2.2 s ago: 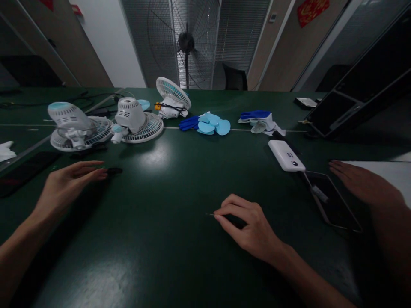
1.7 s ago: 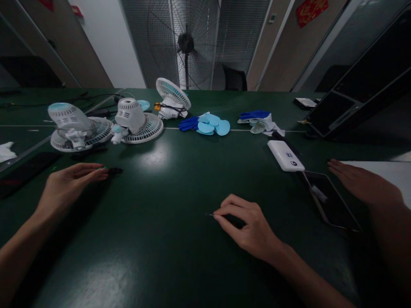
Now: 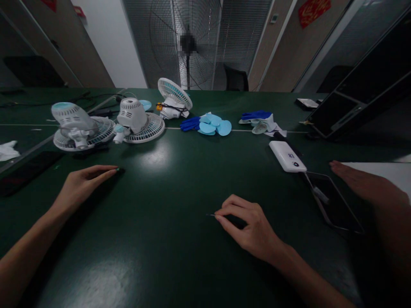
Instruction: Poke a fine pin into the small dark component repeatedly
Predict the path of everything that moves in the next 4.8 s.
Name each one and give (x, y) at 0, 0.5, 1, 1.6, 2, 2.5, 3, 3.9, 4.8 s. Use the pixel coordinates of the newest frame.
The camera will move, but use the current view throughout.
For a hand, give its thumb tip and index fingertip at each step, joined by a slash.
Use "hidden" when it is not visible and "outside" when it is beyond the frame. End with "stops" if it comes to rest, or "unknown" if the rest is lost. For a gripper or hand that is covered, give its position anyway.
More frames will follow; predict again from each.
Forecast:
small black plastic shell: (119, 170) (118, 173) (121, 170) (198, 218) (198, 218) (197, 219) (197, 219) (104, 173) (102, 172)
small green circuit board: (117, 169) (116, 172) (147, 189) (198, 218) (199, 217) (192, 217) (184, 216) (95, 174) (85, 173)
left hand: (116, 172)/(115, 168) (117, 173)/(114, 172) (120, 179)/(122, 171) (198, 225)/(202, 219) (198, 224)/(202, 217) (197, 224)/(202, 219) (181, 221)/(190, 217) (105, 180)/(103, 172) (84, 178)/(83, 174)

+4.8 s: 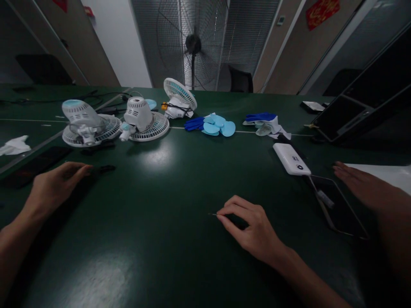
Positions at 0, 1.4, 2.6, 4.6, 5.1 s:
small black plastic shell: (107, 169) (107, 169) (105, 166) hidden (139, 178)
left hand: (90, 174)/(88, 170) (92, 174)/(88, 167) (104, 169)/(100, 165) unknown

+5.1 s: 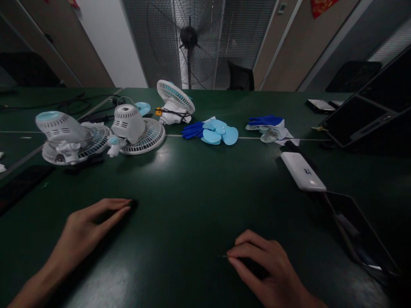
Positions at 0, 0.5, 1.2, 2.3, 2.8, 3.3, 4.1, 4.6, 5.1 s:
fine metal pin: (224, 256) (222, 253) (210, 263) (227, 246) stops
small black plastic shell: (132, 204) (207, 247) (207, 253) (117, 186) stops
small green circuit board: hidden (207, 246) (207, 258) hidden hidden (109, 184) (117, 185) (117, 185) hidden
left hand: (127, 216)/(129, 206) (207, 252)/(214, 243) (208, 256)/(213, 249) (111, 196)/(105, 185) unknown
right hand: (235, 259)/(228, 260) (234, 257)/(226, 257) (224, 262)/(216, 266) (237, 249)/(228, 248) stops

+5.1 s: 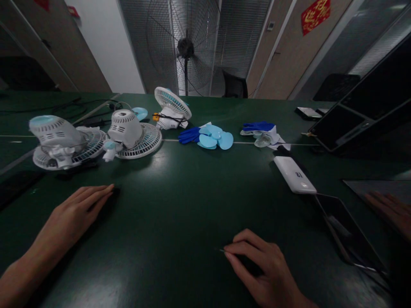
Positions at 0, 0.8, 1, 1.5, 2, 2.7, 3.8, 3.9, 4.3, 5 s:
left hand: (110, 203)/(115, 189) (109, 195)/(110, 191) (111, 198)/(112, 192) (110, 201)/(112, 192) (106, 198)/(106, 189) (104, 197)/(101, 187) (104, 196)/(99, 189) (103, 196)/(99, 189) (108, 198)/(108, 190) (108, 195)/(107, 191)

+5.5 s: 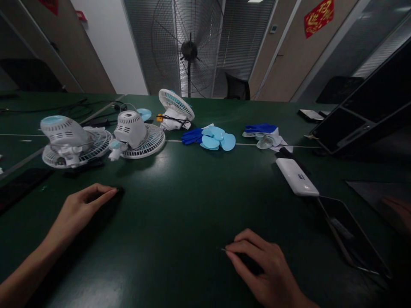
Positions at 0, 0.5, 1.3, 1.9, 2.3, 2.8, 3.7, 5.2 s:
fine metal pin: (223, 249) (223, 250) (221, 248) (215, 249) (210, 252) (207, 253) (214, 250) (215, 251)
small black plastic shell: (118, 191) (121, 191) (207, 241) (206, 246) (205, 248) (204, 250) (132, 200) (125, 196)
small green circuit board: hidden hidden (208, 242) (205, 246) (204, 249) (204, 251) hidden (107, 187)
left hand: (117, 189)/(115, 190) (118, 193)/(116, 188) (205, 242)/(213, 241) (207, 253)/(212, 247) (208, 255)/(213, 250) (208, 257)/(213, 253) (132, 202)/(137, 198) (108, 192)/(105, 183)
right hand: (233, 252)/(226, 254) (234, 253)/(226, 253) (232, 252)/(224, 252) (227, 252)/(219, 252) (220, 254)/(213, 256) (218, 256)/(209, 256) (226, 253)/(217, 252) (226, 255)/(218, 254)

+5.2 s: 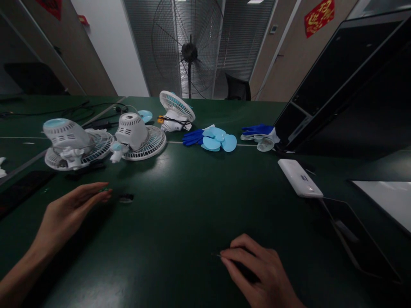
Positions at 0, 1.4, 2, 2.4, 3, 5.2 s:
small black plastic shell: (126, 198) (127, 196) (151, 211) (206, 243) (209, 245) (118, 184)
small green circuit board: (108, 190) (122, 196) (149, 211) (206, 242) (209, 245) (111, 182)
left hand: (109, 195)/(107, 186) (124, 201)/(124, 193) (148, 215)/(150, 209) (208, 250)/(214, 243) (208, 251)/(213, 247) (108, 189)/(108, 182)
right hand: (229, 258)/(221, 257) (227, 256)/(219, 256) (227, 257)/(219, 257) (232, 252)/(224, 253) (229, 250)/(221, 252) (228, 251)/(220, 252)

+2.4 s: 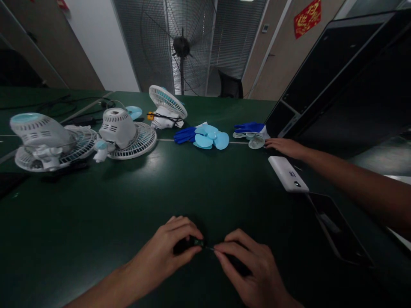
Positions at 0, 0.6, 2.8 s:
small black plastic shell: (198, 243) (200, 245) (103, 185)
small green circuit board: (198, 242) (200, 245) (95, 183)
left hand: (200, 250)/(205, 243) (200, 252)/(205, 247) (91, 191)/(91, 183)

